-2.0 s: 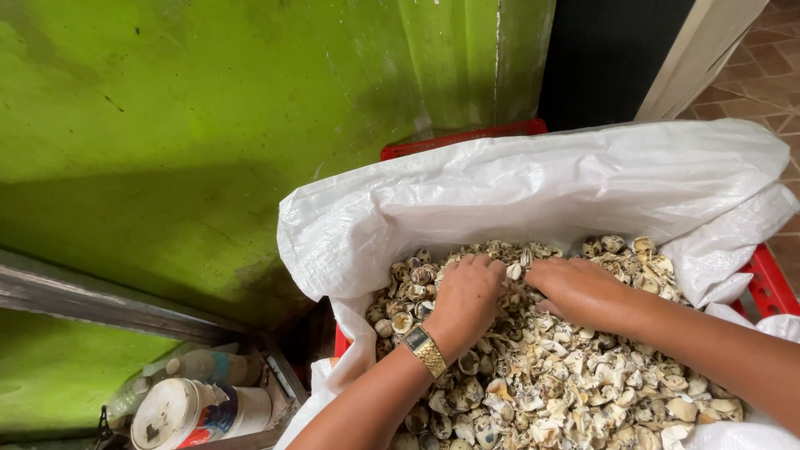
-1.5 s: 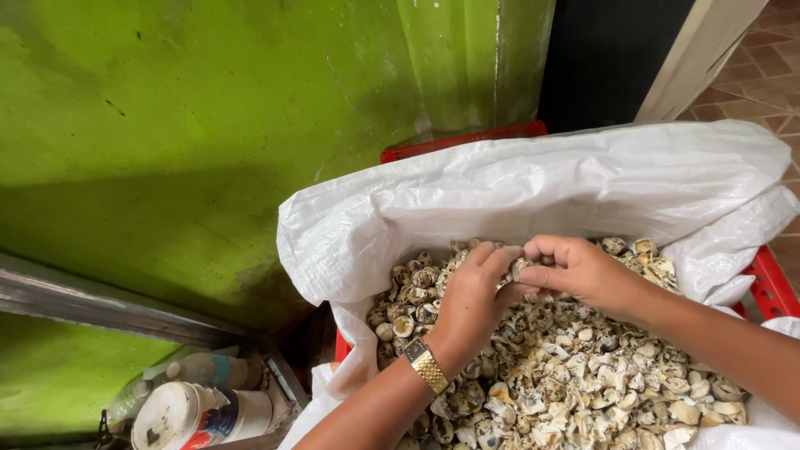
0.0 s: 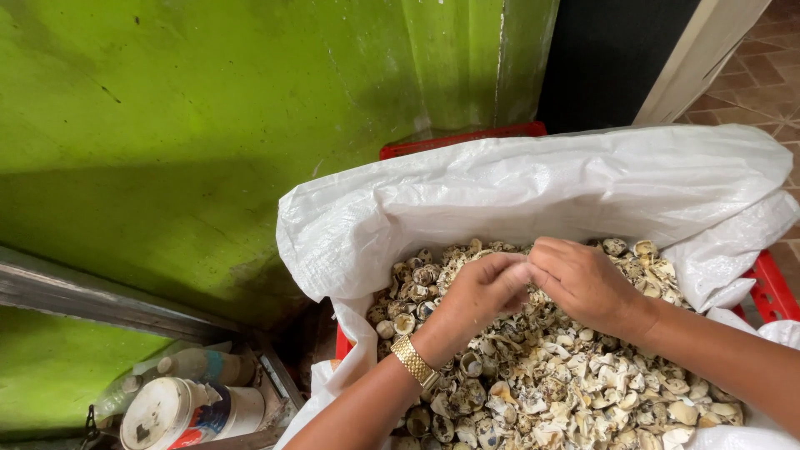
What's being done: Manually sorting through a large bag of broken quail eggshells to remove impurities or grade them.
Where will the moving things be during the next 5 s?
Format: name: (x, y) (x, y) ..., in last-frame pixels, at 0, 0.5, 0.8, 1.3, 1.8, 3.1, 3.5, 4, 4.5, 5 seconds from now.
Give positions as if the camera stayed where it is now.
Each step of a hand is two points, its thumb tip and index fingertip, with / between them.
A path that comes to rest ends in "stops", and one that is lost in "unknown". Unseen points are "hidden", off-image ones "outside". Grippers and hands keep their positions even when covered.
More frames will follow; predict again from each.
clump of speckled quail eggshells: (529, 281) (521, 267) (520, 264) (551, 246) (540, 263) hidden hidden hidden hidden hidden
clump of speckled quail eggshells: hidden hidden hidden hidden hidden hidden (529, 293) (524, 266) (536, 268) (524, 272)
left hand: (529, 270)/(532, 277) (518, 260)/(504, 290) (514, 262)/(515, 275) (497, 249)/(510, 260) (492, 248)/(510, 256) (498, 334)/(520, 317) (497, 303)/(507, 313) (529, 284)/(524, 253) (545, 297)/(536, 263) (534, 287)/(531, 275)
right hand: (529, 267)/(537, 286) (530, 273)/(535, 294) (519, 284)/(507, 263) (550, 251)/(564, 282) (550, 259)/(527, 256) (569, 316)/(544, 304) (548, 300)/(531, 295) (537, 271)/(516, 251) (526, 271)/(507, 268) (522, 265)/(506, 258)

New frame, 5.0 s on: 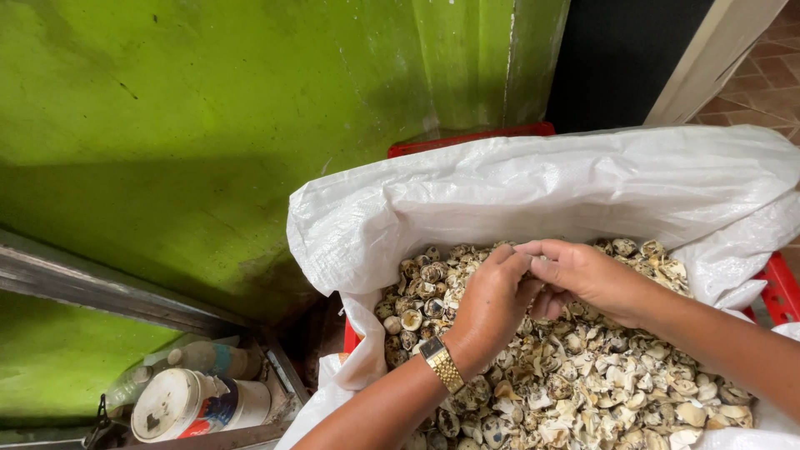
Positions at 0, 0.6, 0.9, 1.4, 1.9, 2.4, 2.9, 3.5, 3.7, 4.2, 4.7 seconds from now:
clump of speckled quail eggshells: (534, 273) (534, 267) (537, 275) (530, 268) (536, 274) (531, 278) (527, 270) (521, 269) (519, 275) (553, 266) (554, 272)
left hand: (544, 288)/(541, 276) (529, 257)/(531, 268) (537, 268)/(533, 270) (527, 264)/(534, 285) (528, 265)/(541, 282) (541, 273)/(539, 284) (513, 253)/(515, 276) (503, 274)/(523, 257) (516, 289)/(531, 261) (488, 235)/(494, 266) (508, 252)/(523, 258)
right hand: (532, 266)/(516, 259) (534, 279)/(521, 266) (539, 271)/(521, 265) (533, 272)/(520, 265) (544, 270)/(539, 281) (545, 268)/(547, 280) (548, 262)/(537, 273) (546, 251)/(561, 284) (552, 248)/(549, 268) (552, 257)/(535, 260) (548, 261)/(566, 287)

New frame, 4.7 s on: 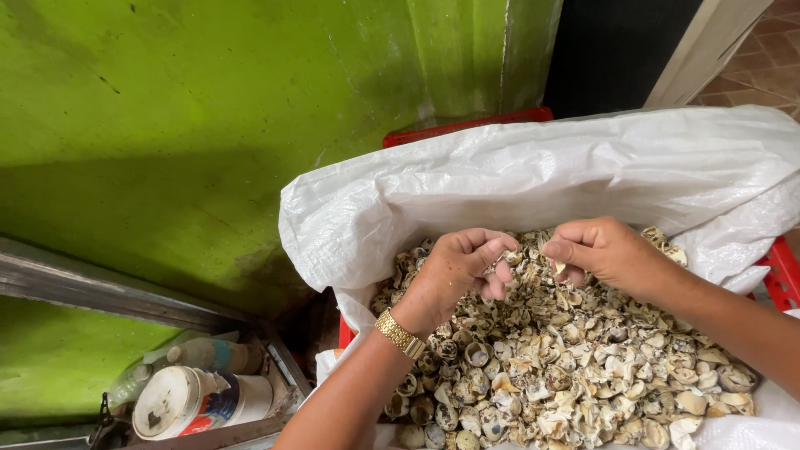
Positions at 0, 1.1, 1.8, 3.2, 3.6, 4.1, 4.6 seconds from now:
clump of speckled quail eggshells: hidden (549, 268) (525, 251) (526, 258) (532, 252) (524, 252) hidden
left hand: (503, 241)/(518, 246) (502, 265)/(503, 262) (524, 249)/(516, 244) (520, 254)/(526, 264) (540, 262)/(535, 230) (521, 251)/(518, 244) (496, 257)/(508, 249)
right hand: (544, 249)/(563, 275) (560, 274)/(546, 269) (534, 251)/(518, 251) (528, 251)/(550, 277) (538, 251)/(519, 256) (534, 261)/(511, 262) (558, 287)/(547, 273)

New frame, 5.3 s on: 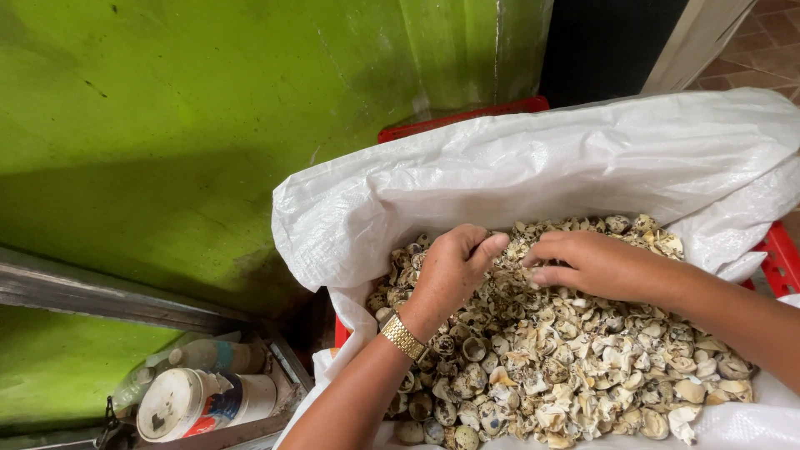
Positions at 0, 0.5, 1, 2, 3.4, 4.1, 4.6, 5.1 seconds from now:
clump of speckled quail eggshells: (532, 273) (540, 266) (533, 260) (542, 243) (528, 243) hidden hidden hidden
clump of speckled quail eggshells: hidden hidden hidden hidden hidden (535, 268) (525, 261) (532, 249)
left hand: (503, 241)/(481, 266) (508, 248)/(501, 260) (503, 241)/(497, 259) (495, 244)/(509, 252) (538, 262)/(527, 252) (489, 269)/(507, 269) (541, 284)/(529, 252) (515, 245)/(516, 241)
right hand: (538, 289)/(523, 272) (543, 266)/(521, 266) (540, 261)/(520, 260) (530, 262)/(515, 253) (527, 261)/(500, 233) (574, 319)/(543, 290) (530, 287)/(515, 273) (525, 270)/(507, 233)

